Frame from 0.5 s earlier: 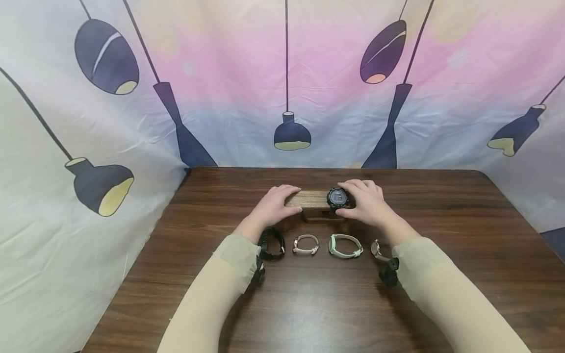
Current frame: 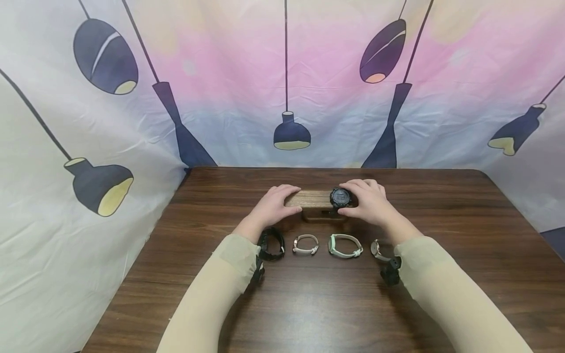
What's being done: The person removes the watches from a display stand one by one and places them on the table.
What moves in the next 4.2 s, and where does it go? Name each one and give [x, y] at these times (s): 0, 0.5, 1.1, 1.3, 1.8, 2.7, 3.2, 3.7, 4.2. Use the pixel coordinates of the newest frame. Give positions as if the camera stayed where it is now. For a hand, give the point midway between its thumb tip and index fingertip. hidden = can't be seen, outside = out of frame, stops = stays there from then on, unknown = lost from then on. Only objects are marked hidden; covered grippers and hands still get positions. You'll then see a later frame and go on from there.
chunky black round-faced digital watch: [340, 198] [344, 198] [350, 198] [352, 198] [358, 198] [366, 198] [371, 198] [377, 199] [383, 201]
right hand: [333, 198] [336, 198] [342, 198] [344, 198] [350, 198] [359, 199] [365, 200] [370, 201] [376, 202]

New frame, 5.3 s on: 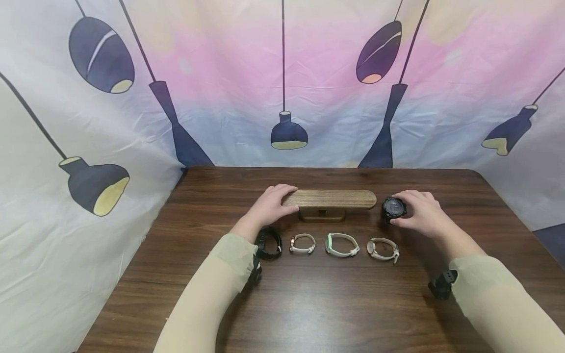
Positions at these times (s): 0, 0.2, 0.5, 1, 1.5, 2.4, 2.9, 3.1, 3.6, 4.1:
chunky black round-faced digital watch: [394, 208] [397, 209] [404, 212] [410, 216] [413, 218] [419, 228] [417, 236] [417, 238] [414, 242] hidden
right hand: [387, 210] [389, 212] [396, 214] [402, 217] [405, 219] [407, 229] [405, 237] [405, 239] [401, 242] unknown

